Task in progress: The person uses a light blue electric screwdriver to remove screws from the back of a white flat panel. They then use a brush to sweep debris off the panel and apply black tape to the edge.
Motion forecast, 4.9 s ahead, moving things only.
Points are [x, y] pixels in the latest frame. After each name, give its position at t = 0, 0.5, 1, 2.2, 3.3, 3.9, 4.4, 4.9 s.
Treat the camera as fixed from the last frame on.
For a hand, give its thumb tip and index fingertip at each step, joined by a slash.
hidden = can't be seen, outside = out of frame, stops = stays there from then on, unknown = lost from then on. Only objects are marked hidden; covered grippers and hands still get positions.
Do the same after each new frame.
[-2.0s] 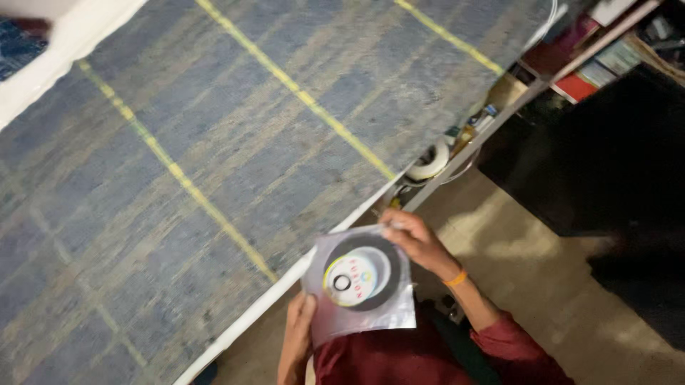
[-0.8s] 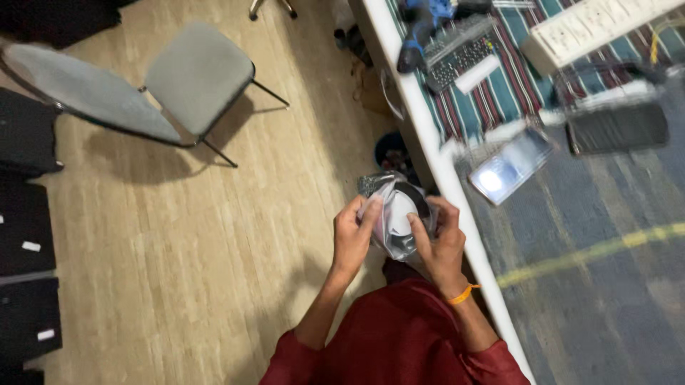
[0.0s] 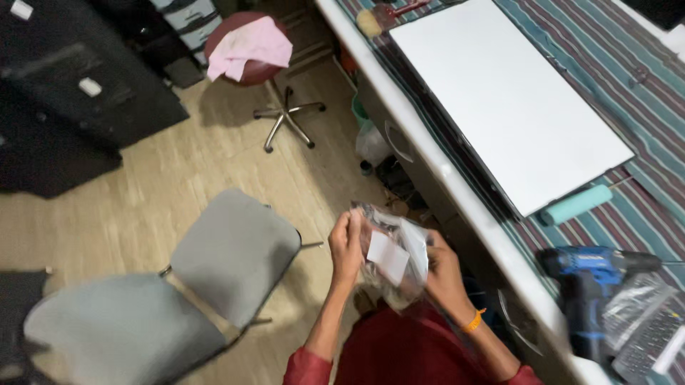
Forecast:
black tape roll: [407, 257] [410, 86] [387, 44] [342, 38] [381, 70] [470, 52] [554, 58] [577, 57]
silvery plastic pouch: [389, 255] [326, 22] outside stops
pink-lined wooden drawer: [398, 144] [398, 144] hidden [386, 128] [392, 95] hidden hidden hidden
thin blue pry tool: hidden hidden hidden [352, 64] [623, 190] outside stops
left hand: [349, 218]/[357, 227] [300, 40]/[289, 29] outside [344, 24]/[344, 32] [380, 54]/[381, 62] [470, 23]/[471, 35] [566, 0]/[578, 13] [596, 28]/[591, 47]
right hand: [412, 257]/[409, 242] [418, 84]/[414, 85] [395, 38]/[394, 43] [344, 138]/[350, 141] [592, 226]/[589, 233] [671, 152]/[684, 159] [572, 83]/[596, 88] [598, 87]/[638, 86]

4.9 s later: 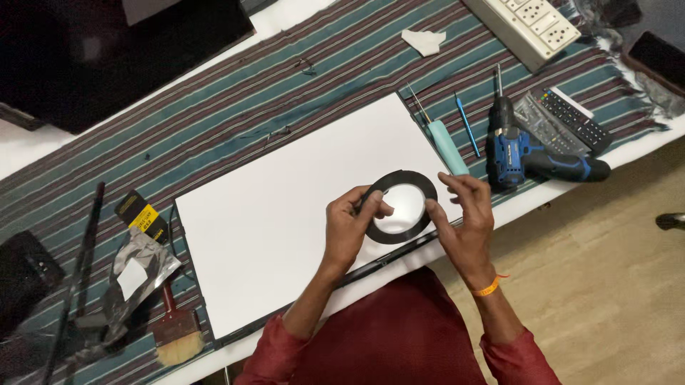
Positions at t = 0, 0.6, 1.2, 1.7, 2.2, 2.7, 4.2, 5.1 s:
black tape roll: [400, 206] [484, 182] [478, 146] [421, 111] [412, 112] [417, 112] [425, 117] [425, 121]
left hand: [381, 194]/[388, 192] [443, 155]/[444, 147] [424, 118]/[426, 123] [392, 93]/[392, 116] [384, 79]/[388, 92] [376, 83]/[375, 91] [388, 102]/[382, 102] [378, 110]/[383, 102]
right hand: [432, 199]/[439, 176] [447, 183]/[440, 173] [446, 133]/[442, 114] [403, 98]/[404, 83] [397, 106]/[395, 90] [397, 97]/[397, 95] [398, 105]/[399, 103] [400, 108]/[401, 107]

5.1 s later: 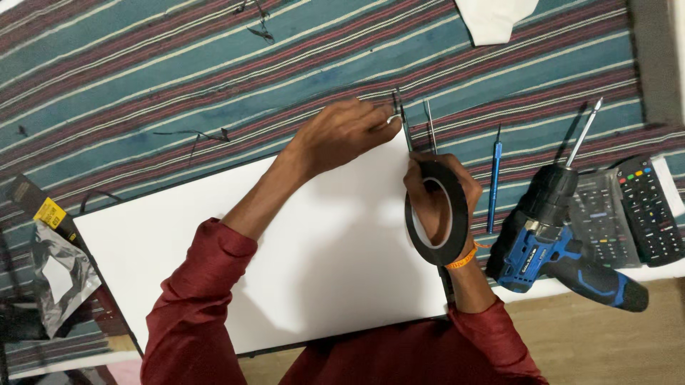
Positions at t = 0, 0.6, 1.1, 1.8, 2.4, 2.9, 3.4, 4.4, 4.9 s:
black tape roll: [436, 213] [436, 214] [435, 214] [431, 212] [431, 221] [446, 313] [450, 314] [440, 297] [444, 296]
left hand: [383, 126]/[394, 121] [377, 124]/[398, 117] [377, 122]/[400, 117] [386, 131]/[405, 136] [388, 136]/[408, 139] [392, 133]/[409, 136] [396, 131]/[412, 135] [404, 155]/[413, 147] [421, 201]/[436, 195]
right hand: [411, 164]/[414, 157] [411, 164]/[414, 158] [410, 165]/[413, 159] [406, 165]/[410, 159] [415, 175]/[419, 164] [431, 260]/[430, 243] [438, 257]/[436, 242] [431, 246]/[435, 229] [437, 252]/[439, 232]

